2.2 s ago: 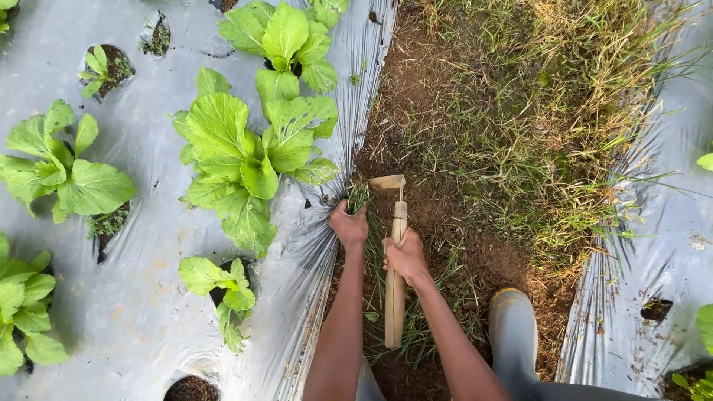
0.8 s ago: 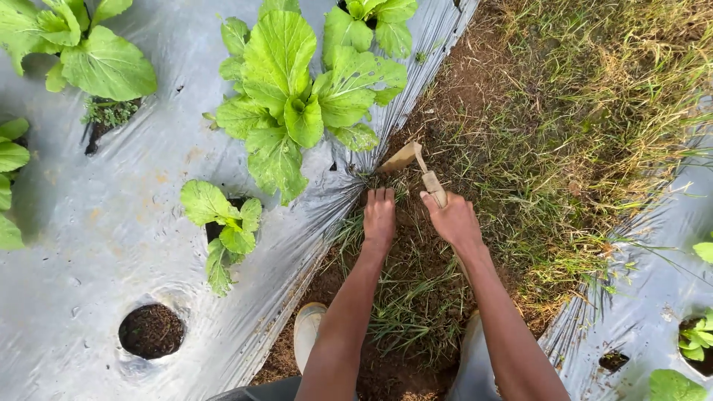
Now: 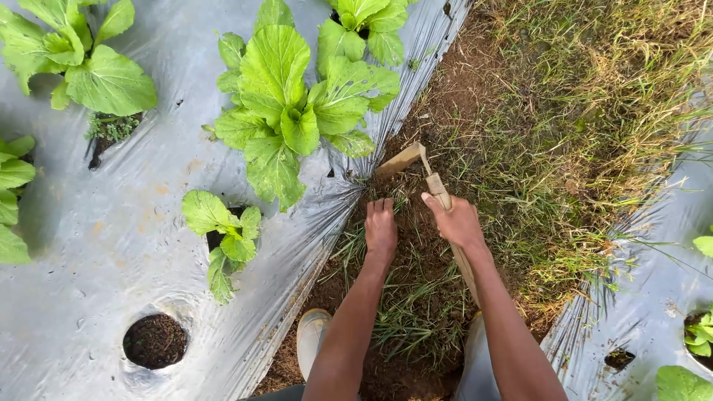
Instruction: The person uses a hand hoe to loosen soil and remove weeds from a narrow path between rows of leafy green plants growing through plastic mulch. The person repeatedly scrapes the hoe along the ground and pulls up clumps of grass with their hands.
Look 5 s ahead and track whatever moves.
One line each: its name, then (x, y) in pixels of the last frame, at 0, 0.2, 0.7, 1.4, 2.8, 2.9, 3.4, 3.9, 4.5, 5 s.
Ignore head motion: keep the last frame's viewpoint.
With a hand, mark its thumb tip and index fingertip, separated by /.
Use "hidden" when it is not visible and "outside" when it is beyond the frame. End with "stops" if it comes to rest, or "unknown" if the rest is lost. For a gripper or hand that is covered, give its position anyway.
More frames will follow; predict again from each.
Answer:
wooden-handled hand hoe: (444, 207) (444, 223) (455, 215) (434, 213) (453, 231) (451, 226) (436, 234) (436, 239) (440, 253) (442, 264)
left hand: (385, 217)/(390, 205) (384, 217)/(391, 205) (392, 236)/(394, 221) (411, 241)/(401, 248) (372, 204)/(366, 203) (375, 203)/(372, 203) (379, 204)/(381, 205) (370, 212)/(373, 213) (400, 240)/(399, 243) (418, 270)/(418, 269)
right hand: (427, 201)/(433, 219) (423, 210)/(430, 230) (434, 196)/(438, 218) (421, 205)/(431, 220) (444, 212)/(441, 221) (444, 209)/(441, 216) (425, 222)/(430, 224) (426, 226)/(427, 229) (423, 231)/(426, 245) (429, 244)/(433, 259)

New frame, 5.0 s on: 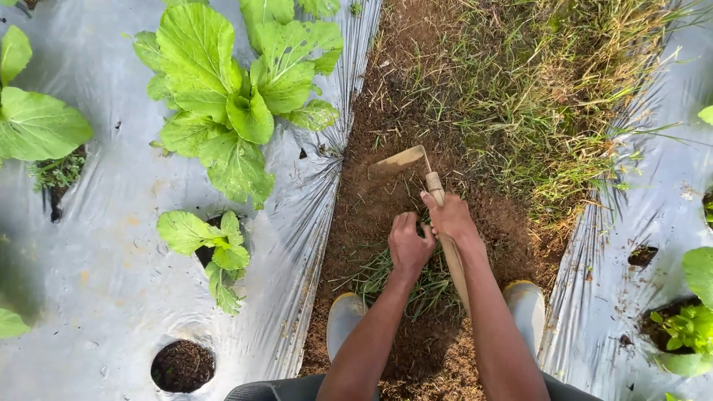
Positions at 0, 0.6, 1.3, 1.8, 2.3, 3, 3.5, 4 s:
wooden-handled hand hoe: (441, 214) (452, 205) (449, 168) (461, 178) (451, 161) (450, 183) (457, 205) (451, 189)
left hand: (420, 226)/(420, 225) (406, 212)/(407, 220) (383, 200)/(377, 197) (381, 180)/(377, 176) (382, 181)/(381, 176) (377, 184)/(375, 178) (386, 179)/(368, 166) (408, 200)/(408, 197)
right hand: (423, 198)/(431, 211) (434, 187)/(442, 203) (439, 148)/(439, 158) (447, 161)/(444, 171) (440, 143)/(440, 155) (431, 168)/(434, 178) (447, 200)/(452, 205) (439, 181)/(441, 188)

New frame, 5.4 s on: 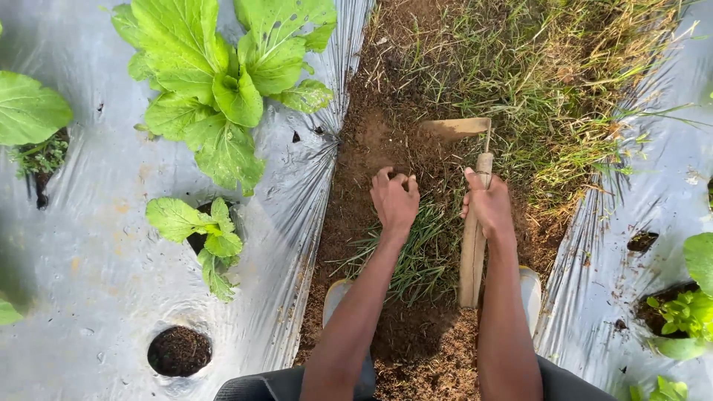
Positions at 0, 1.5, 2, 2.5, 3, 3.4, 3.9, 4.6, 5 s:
wooden-handled hand hoe: (479, 198) (503, 261) (500, 272) (508, 261) (509, 247) (512, 271) (515, 279) (498, 300) (523, 288)
pile of pulled grass: (414, 251) (413, 261) (409, 263) (417, 255) (416, 245) (416, 242) (413, 244) (410, 249) (423, 237)
left hand: (409, 177)/(407, 181) (505, 322)/(491, 249) (481, 305)/(492, 245) (502, 321)/(515, 290) (480, 299)/(488, 289) (465, 285)/(469, 280) (470, 317)/(491, 249) (441, 278)/(467, 240) (460, 262)/(494, 225)
right hand: (465, 172)/(466, 187) (499, 249)/(499, 246) (501, 257)/(498, 257) (500, 256)/(498, 255) (507, 242)/(503, 247) (509, 272)/(501, 278) (509, 282)/(501, 287) (495, 287)/(485, 296) (531, 272)/(512, 274)

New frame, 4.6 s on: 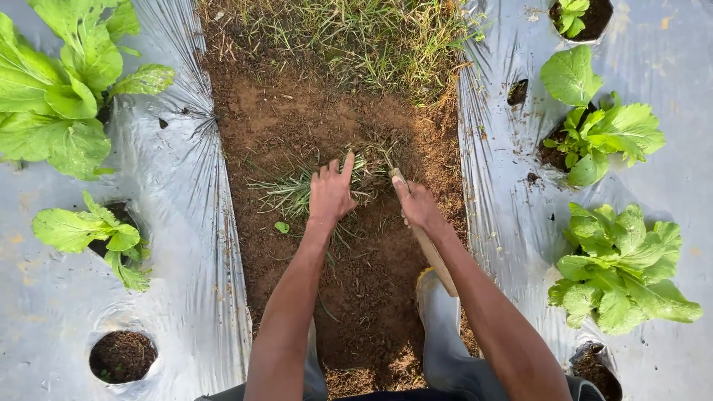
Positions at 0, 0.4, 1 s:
wooden-handled hand hoe: (405, 198) (409, 171) (430, 168)
pile of pulled grass: (321, 189) (313, 167) (339, 166)
left hand: (349, 200)/(351, 153) (340, 170)/(343, 118) (378, 172)/(380, 119)
right hand: (395, 186)/(396, 201) (402, 150)/(398, 165) (425, 152)/(426, 162)

